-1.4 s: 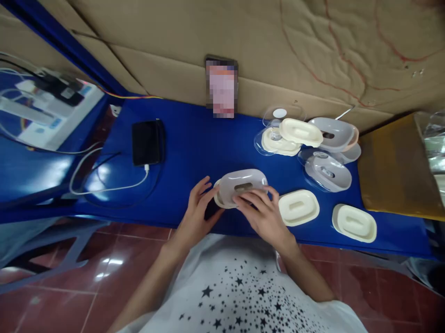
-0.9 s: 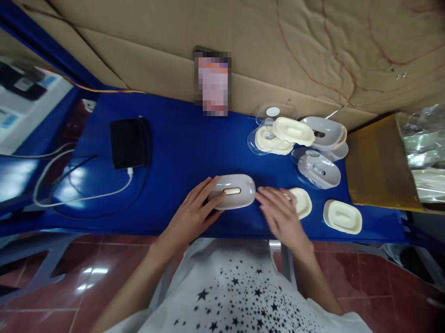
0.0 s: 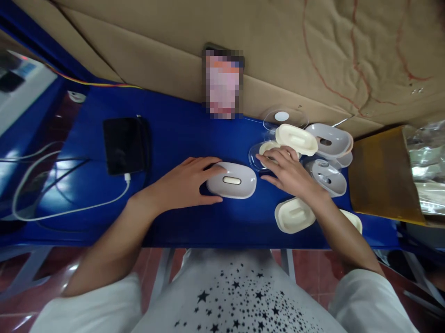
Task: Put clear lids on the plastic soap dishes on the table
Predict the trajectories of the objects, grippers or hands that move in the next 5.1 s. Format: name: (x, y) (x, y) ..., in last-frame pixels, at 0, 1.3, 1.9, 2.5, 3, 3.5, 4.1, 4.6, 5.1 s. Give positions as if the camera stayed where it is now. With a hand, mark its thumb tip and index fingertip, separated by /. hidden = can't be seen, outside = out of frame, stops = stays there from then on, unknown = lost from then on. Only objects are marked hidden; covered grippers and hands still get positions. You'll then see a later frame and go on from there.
grey soap dish tray: (232, 180) (232, 175) (232, 178) (219, 167) (219, 156) stops
clear lid with sticker: (261, 157) (232, 173) (233, 175) (220, 164) (220, 154) stops
cream soap dish base: (274, 151) (274, 151) (274, 151) (263, 180) (267, 182) (238, 205) (263, 198) (241, 208) (244, 202)
clear lid with sticker: (281, 141) (281, 141) (281, 141) (270, 174) (279, 174) (274, 175) (274, 191) (275, 178) (275, 178)
cream soap dish base: (295, 215) (295, 215) (295, 215) (295, 215) (295, 215) (295, 215) (295, 215) (295, 215) (285, 215)
left hand: (221, 196)/(226, 172) (225, 191)/(229, 148) (228, 196)/(234, 155) (209, 182)/(216, 151) (248, 213)/(258, 199) (222, 220)/(222, 219) (251, 211)/(252, 180) (225, 220)/(233, 204) (231, 215)/(234, 199)
right hand: (263, 174)/(256, 156) (233, 192)/(216, 168) (235, 193)/(226, 163) (270, 189)/(268, 169) (280, 190)/(282, 164) (276, 192)/(274, 170) (272, 212)/(267, 191) (296, 197)/(295, 177) (286, 227)/(289, 207)

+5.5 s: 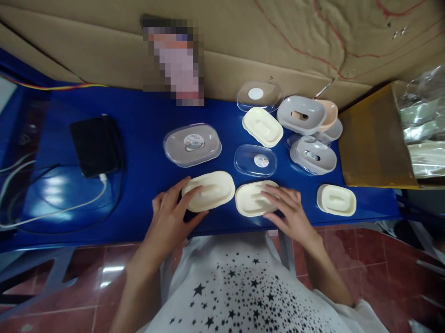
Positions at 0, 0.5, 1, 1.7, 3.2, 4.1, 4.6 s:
cream soap dish base: (209, 191) (208, 186) (204, 199) (215, 191) hidden hidden hidden
grey soap dish tray: (314, 155) (314, 155) (226, 185) (220, 189) (255, 150) stops
cream soap dish base: (256, 198) (260, 201) (260, 201) (260, 201) (258, 206) (221, 195) (235, 195)
clear lid with sticker: hidden hidden (298, 186) (298, 186) (293, 183) (280, 186) (280, 186)
cream soap dish base: (337, 200) (337, 200) (337, 200) (337, 200) (337, 200) (337, 200) (323, 193)
left hand: (203, 206)/(202, 188) (206, 203)/(209, 186) (213, 206)/(201, 177) (207, 209)/(215, 191) (243, 225)/(251, 205) (204, 209)/(208, 198) (217, 206)/(222, 196)
right hand: (264, 210)/(259, 190) (318, 174)/(315, 162) (240, 203)/(224, 201) (229, 208)/(224, 208) (285, 174)/(284, 149) (332, 210)/(345, 184) (325, 157)/(329, 136)

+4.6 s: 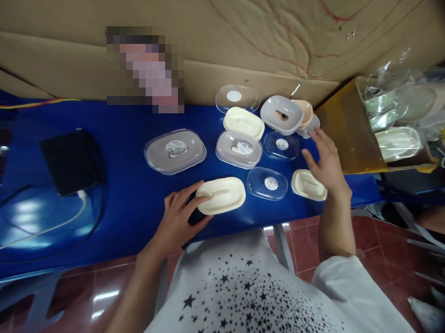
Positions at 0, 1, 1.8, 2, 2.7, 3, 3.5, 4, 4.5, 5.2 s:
cream soap dish base: (220, 196) (206, 208) hidden hidden hidden hidden hidden hidden hidden hidden
grey soap dish tray: (282, 114) (222, 204) (224, 209) (221, 208) (221, 208) (217, 208) (160, 204) stops
clear lid with sticker: (267, 183) (267, 183) (228, 208) (221, 206) (222, 206) (218, 205) (160, 201) (156, 200) stops
cream soap dish base: (309, 185) (309, 185) (309, 185) (309, 185) (309, 185) (309, 185) (299, 183) (247, 199) (239, 195) (239, 199)
peach soap dish tray: (305, 113) (305, 113) (305, 113) (305, 113) (305, 113) (305, 113) (305, 113) (305, 113) (287, 117) (238, 196)
left hand: (208, 210)/(211, 199) (208, 222)/(205, 189) (214, 228)/(207, 191) (217, 226)/(209, 190) (217, 226)/(214, 192) (214, 222)/(210, 191) (161, 219)/(133, 192) (237, 226)/(242, 207) (227, 211)/(231, 196) (226, 214)/(231, 192)
right hand: (305, 152)/(308, 132) (239, 217)/(219, 206) (238, 225)/(225, 199) (229, 225)/(213, 204) (228, 223)/(213, 205) (223, 227)/(209, 205) (298, 187)/(302, 170) (293, 150)/(289, 134) (291, 134)/(291, 121) (258, 214)/(244, 206)

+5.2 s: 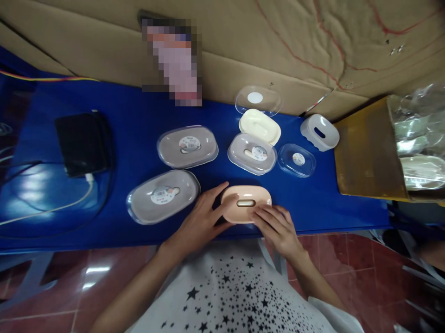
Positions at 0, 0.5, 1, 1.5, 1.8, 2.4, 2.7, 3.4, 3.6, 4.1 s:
grey soap dish tray: (252, 154) (252, 154) (252, 154) (252, 154) (252, 154) (252, 154) (252, 154) (281, 158) (306, 145) (306, 145)
clear lid with sticker: (254, 153) (254, 153) (254, 153) (254, 153) (254, 153) (254, 153) (254, 153) (283, 156) (308, 143) (308, 143)
peach soap dish tray: (246, 203) (245, 206) (244, 201) (243, 204) (244, 201) (227, 199) (241, 194) (291, 176) stops
clear lid with sticker: (297, 160) (297, 160) (268, 199) (243, 202) (243, 200) (226, 196) (240, 194) (293, 175) stops
cream soap dish base: (259, 127) (259, 127) (259, 127) (259, 127) (259, 127) (259, 127) (259, 127) (259, 127) (265, 128) (230, 202)
grey soap dish tray: (320, 132) (320, 132) (320, 132) (320, 132) (319, 133) (243, 202) (291, 179) (325, 199) (322, 187) (270, 213)
left hand: (229, 218)/(238, 197) (234, 225)/(242, 202) (232, 219)/(231, 190) (234, 224)/(237, 196) (230, 218)/(235, 193) (232, 216)/(226, 183) (227, 212)/(230, 188) (275, 182)/(271, 153) (273, 152)/(275, 137) (222, 221)/(229, 212)
right hand: (262, 222)/(249, 214) (275, 202)/(271, 188) (269, 216)/(275, 191) (250, 224)/(245, 200) (305, 157)/(323, 134) (256, 214)/(246, 209) (292, 194)/(294, 182) (298, 214)/(314, 209) (298, 194)/(305, 184) (256, 219)/(252, 214)

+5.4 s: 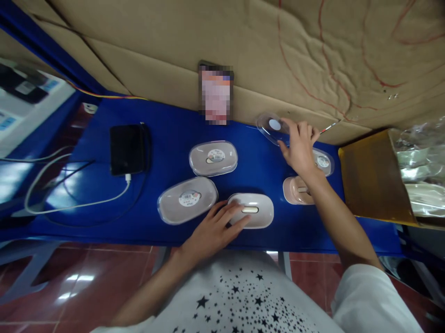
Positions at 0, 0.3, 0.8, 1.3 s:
grey soap dish tray: (250, 211) (250, 210) (246, 214) (250, 224)
clear lid with sticker: (275, 128) (276, 142) (278, 148) (268, 171)
right hand: (279, 140)/(281, 121) (272, 165)/(268, 150) (276, 161)/(272, 136) (263, 189)/(261, 156)

